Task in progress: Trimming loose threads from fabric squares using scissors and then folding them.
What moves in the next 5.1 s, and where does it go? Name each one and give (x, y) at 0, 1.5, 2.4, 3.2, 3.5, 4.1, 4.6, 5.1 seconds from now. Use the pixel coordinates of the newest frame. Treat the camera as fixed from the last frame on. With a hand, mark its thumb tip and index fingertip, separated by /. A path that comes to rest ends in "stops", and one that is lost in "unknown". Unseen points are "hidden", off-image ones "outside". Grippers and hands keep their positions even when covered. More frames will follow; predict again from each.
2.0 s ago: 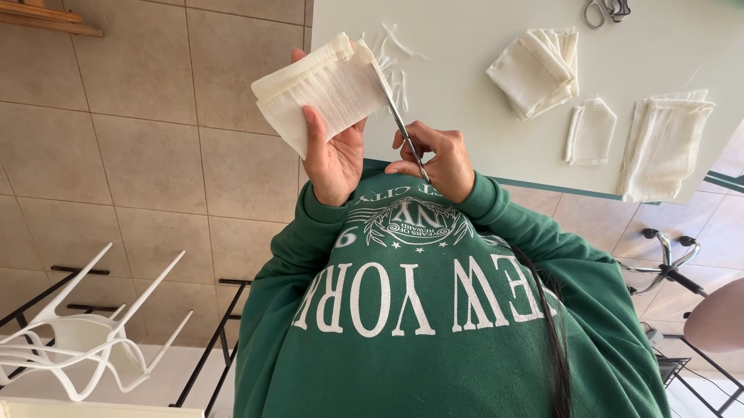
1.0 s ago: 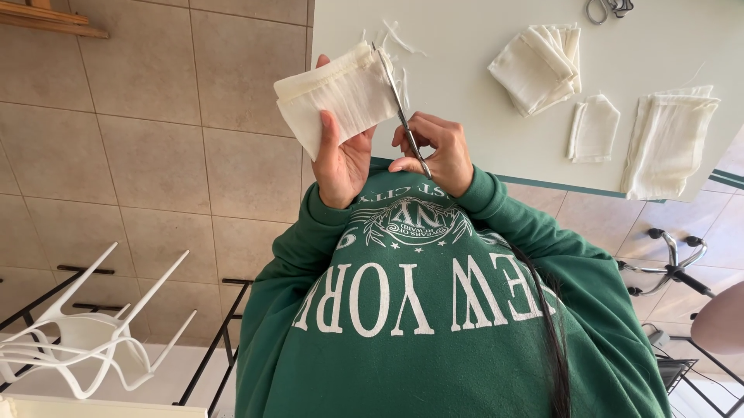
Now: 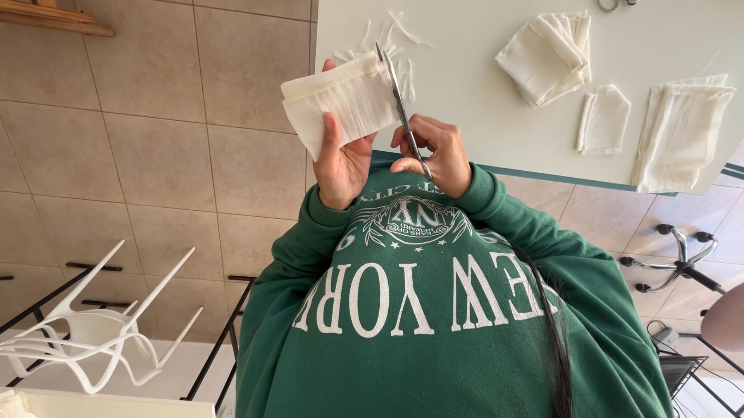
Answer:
large silver scissors: (403, 117) (608, 108) (630, 136) (468, 170) (458, 163) (455, 161) (458, 161) (452, 154)
cream hemmed fabric pouch: (342, 103) (536, 72) stops
small cream fabric pouch: (603, 121) (619, 117) (624, 175) (404, 175) (390, 171) (384, 171) (383, 170) (389, 175)
left hand: (330, 115)/(319, 79) (472, 105)/(465, 90) (488, 129)/(502, 124) (393, 138)/(399, 148) (383, 142)/(391, 151) (380, 146)/(379, 163) (378, 137)/(367, 165) (383, 137)/(372, 164)
right hand: (385, 168)/(395, 146) (587, 114)/(611, 111) (533, 146)/(577, 141) (471, 219)/(463, 186) (464, 211)/(462, 176) (467, 206)/(468, 177) (460, 199)/(470, 177) (456, 197)/(463, 167)

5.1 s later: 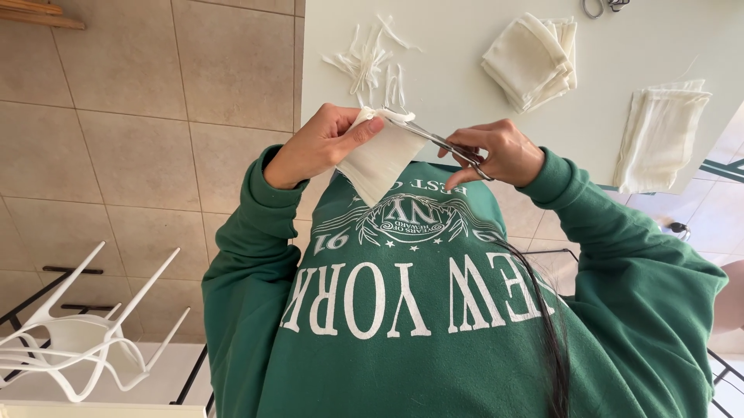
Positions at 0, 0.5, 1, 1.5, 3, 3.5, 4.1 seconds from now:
large silver scissors: (442, 142) (434, 135) (437, 96) (441, 63) (447, 147) (450, 147) (439, 143)
small cream fabric pouch: (380, 153) (379, 151) (373, 120) (396, 130) (384, 161) (384, 159) (388, 168)
left hand: (373, 124)/(363, 152) (371, 121)/(357, 151) (340, 88)/(368, 92) (367, 147)/(390, 95) (370, 131)/(388, 130) (370, 130)/(390, 130) (380, 140)/(397, 141)
right hand: (446, 185)/(453, 155) (439, 174)/(448, 152) (423, 147)/(424, 121) (407, 102)/(412, 66) (456, 190)/(456, 163) (455, 183)/(465, 164) (444, 184)/(448, 155)

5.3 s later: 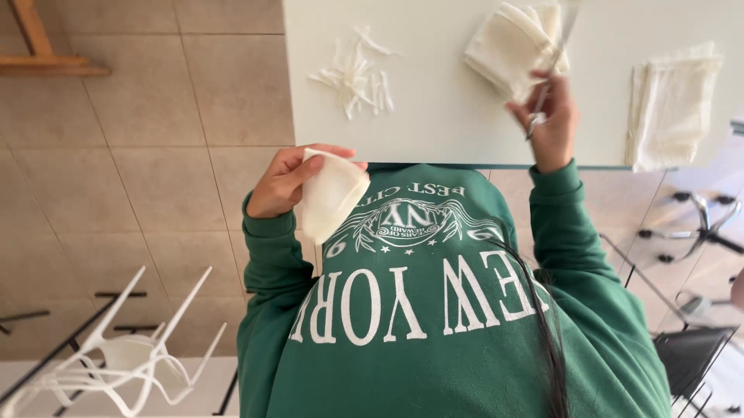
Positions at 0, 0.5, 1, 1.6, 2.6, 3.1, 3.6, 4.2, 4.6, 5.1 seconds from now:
large silver scissors: (549, 79) (599, 83) (611, 97) stops
small cream fabric pouch: (331, 194) (445, 115) (471, 121) (463, 115) (483, 110) (497, 120) (492, 109) (513, 125) (508, 136) (508, 122)
left hand: (321, 164)/(348, 155) (422, 90)/(444, 70) (455, 97)/(474, 74) (449, 89)/(464, 62) (482, 114)/(471, 110) (493, 127)/(492, 123) (477, 125)/(490, 94) (520, 103)/(505, 115) (527, 105)/(541, 87) (481, 145)/(501, 128)
right hand: (501, 107)/(531, 74) (587, 119)/(604, 86) (528, 110)/(535, 98) (493, 124)/(484, 118) (494, 122)/(498, 122) (495, 115)/(528, 82) (494, 116)/(527, 100) (517, 122)/(533, 117) (503, 133)/(507, 133) (496, 103)/(544, 76)

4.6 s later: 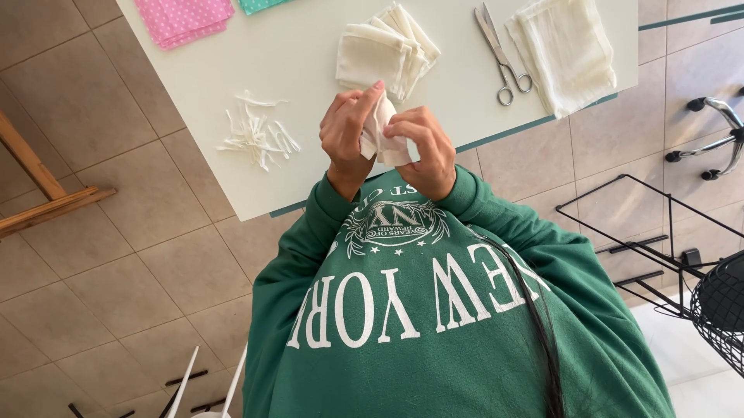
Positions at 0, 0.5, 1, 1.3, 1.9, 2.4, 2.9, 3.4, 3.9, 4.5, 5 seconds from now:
small cream fabric pouch: (385, 131) (404, 115) (382, 125) (377, 122) (387, 130) (394, 133) (388, 128) (388, 131) (394, 135) (404, 123) (389, 110)
left hand: (382, 100)/(381, 82) (392, 143)/(396, 124) (349, 120)/(373, 129) (338, 123)/(370, 120) (344, 125)/(381, 124) (345, 128)/(377, 127) (340, 123)/(370, 118) (339, 143)/(382, 133) (350, 130)/(369, 133) (377, 116)/(381, 115) (369, 136)/(362, 106)
right hand: (392, 128)/(386, 129) (394, 103)/(409, 67) (401, 108)/(394, 100) (401, 123)/(395, 126) (424, 108)/(392, 136) (444, 115)/(394, 136) (435, 119)/(395, 128) (418, 117)/(409, 134) (436, 114)/(393, 144) (437, 120)/(397, 124) (417, 123)/(406, 116)

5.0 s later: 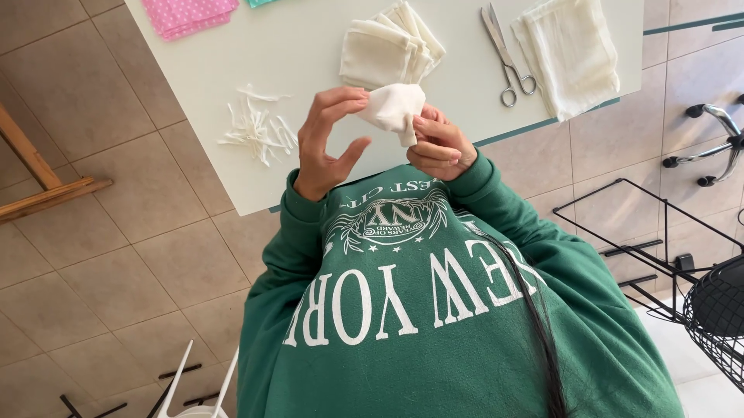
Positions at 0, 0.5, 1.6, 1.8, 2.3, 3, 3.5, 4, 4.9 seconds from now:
small cream fabric pouch: (393, 109) (390, 110) (379, 120) (379, 126) (392, 125) (397, 124) (416, 108) stops
left hand: (372, 135)/(367, 104) (356, 113)/(361, 108) (347, 109)/(343, 97) (345, 106)/(345, 90) (364, 124)/(355, 113) (365, 115)/(372, 95) (409, 153)/(404, 119) (407, 142)/(390, 108) (340, 111)/(321, 84)
right hand: (420, 122)/(409, 115) (378, 136)/(403, 102) (399, 135)/(408, 120) (402, 143)/(402, 112) (420, 116)/(431, 95) (431, 105)/(438, 100) (457, 90)/(462, 85) stops

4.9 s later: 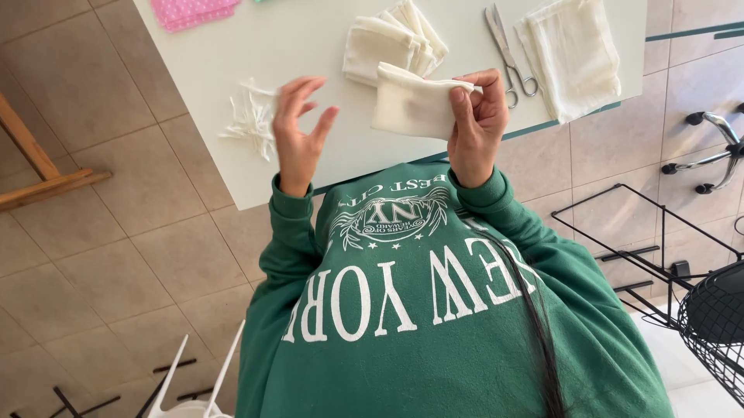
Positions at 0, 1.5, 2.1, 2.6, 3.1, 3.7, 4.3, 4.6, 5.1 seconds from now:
cream hemmed fabric pouch: (379, 46) (379, 46) (379, 46) (373, 49) (380, 76) (379, 105) (365, 90) (378, 106) (362, 118)
small cream fabric pouch: (418, 103) (384, 120) (393, 115) (412, 114) stops
left hand: (342, 108)/(324, 82) (316, 108)/(313, 104) (382, 141)/(386, 135) (357, 33)/(374, 5) (381, 99)/(381, 98) (354, 122)/(351, 110) (373, 104)/(354, 69) (382, 116)/(358, 116) (360, 94)/(345, 126)
right hand: (457, 92)/(463, 83) (449, 97)/(453, 94) (415, 129)/(416, 105) (438, 97)/(446, 81) (412, 82)/(397, 75) (390, 106)/(399, 94) (375, 126)/(373, 110) (379, 116)/(393, 106) (363, 140)/(367, 131)

